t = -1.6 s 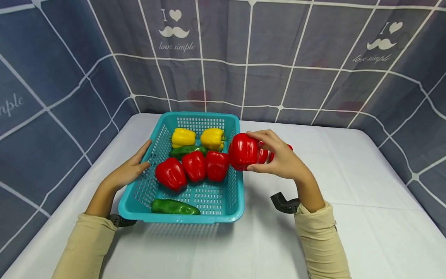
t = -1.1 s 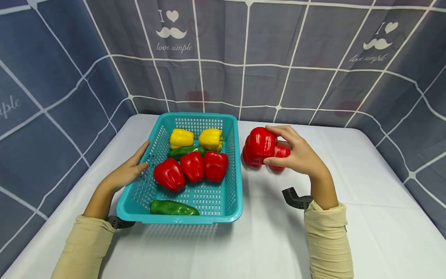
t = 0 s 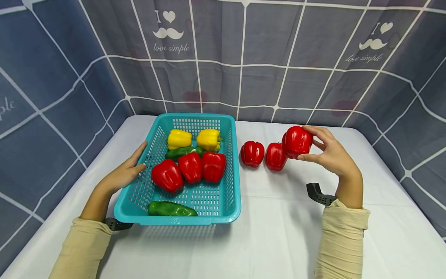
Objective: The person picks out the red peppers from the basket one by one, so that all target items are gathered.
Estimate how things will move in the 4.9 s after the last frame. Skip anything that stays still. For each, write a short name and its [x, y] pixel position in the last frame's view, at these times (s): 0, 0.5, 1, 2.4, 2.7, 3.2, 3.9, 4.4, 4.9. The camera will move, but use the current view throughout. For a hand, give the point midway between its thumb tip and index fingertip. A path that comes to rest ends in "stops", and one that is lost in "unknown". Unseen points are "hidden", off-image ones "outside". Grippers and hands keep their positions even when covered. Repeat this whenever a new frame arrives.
red bell pepper: [297, 143] [309, 144] [310, 150] [304, 156] [303, 160] stops
right hand: [300, 142] [312, 144] [312, 149] [305, 155] [304, 157] [304, 158] [305, 158] [305, 157] [300, 153]

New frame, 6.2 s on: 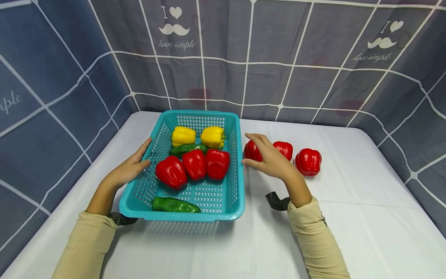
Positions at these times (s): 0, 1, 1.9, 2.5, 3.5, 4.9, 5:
red bell pepper: [217, 165] [217, 165] [214, 162] [214, 162] [213, 160] [215, 155] [216, 155]
right hand: [243, 148] [210, 159] [211, 164] [210, 162] [208, 161] [210, 157] [211, 156]

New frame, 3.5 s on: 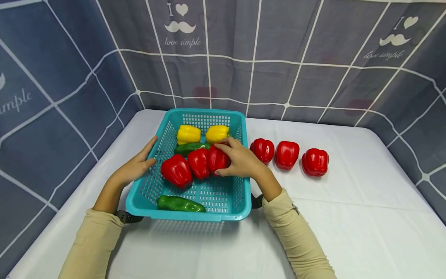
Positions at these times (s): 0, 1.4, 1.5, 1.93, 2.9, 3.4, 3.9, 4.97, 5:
red bell pepper: [219, 159] [220, 155] [222, 154] [230, 150] [243, 146] [250, 147] [258, 149] [264, 155] [264, 156]
right hand: [213, 160] [216, 156] [217, 155] [225, 152] [239, 147] [248, 149] [255, 151] [263, 156] [263, 157]

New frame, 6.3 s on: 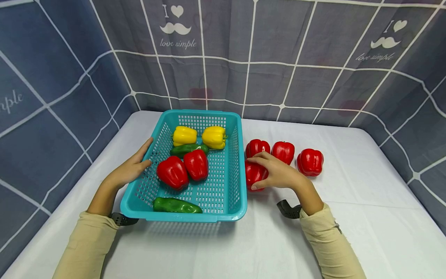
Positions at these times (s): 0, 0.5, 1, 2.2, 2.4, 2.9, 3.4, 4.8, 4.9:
red bell pepper: [256, 175] [254, 178] [254, 176] [253, 179] [253, 181] [237, 188] stops
right hand: [249, 176] [247, 179] [249, 177] [252, 176] [254, 175] [254, 156] [221, 141] [190, 168] [190, 169]

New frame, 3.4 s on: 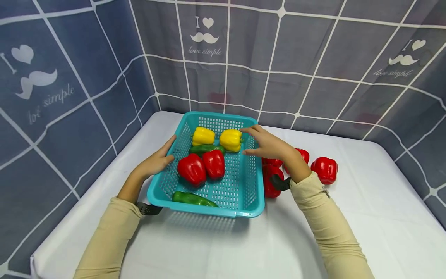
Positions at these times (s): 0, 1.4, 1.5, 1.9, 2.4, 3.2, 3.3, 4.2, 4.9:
red bell pepper: [214, 164] [214, 164] [214, 164] [213, 165] [213, 165] [213, 167] [214, 167] [222, 163] [243, 155]
right hand: [240, 142] [209, 166] [208, 166] [209, 166] [209, 166] [208, 167] [208, 168] [217, 162] [237, 152]

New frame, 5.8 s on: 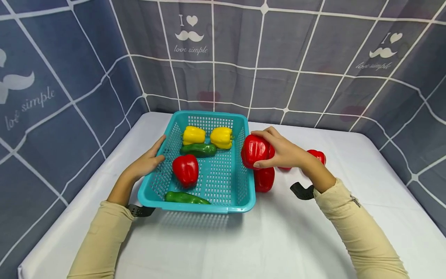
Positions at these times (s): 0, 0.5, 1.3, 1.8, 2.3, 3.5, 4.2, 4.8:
red bell pepper: [256, 152] [275, 160] [290, 173] [288, 176] [286, 178] stops
right hand: [252, 149] [273, 160] [290, 174] [287, 177] [284, 179] stops

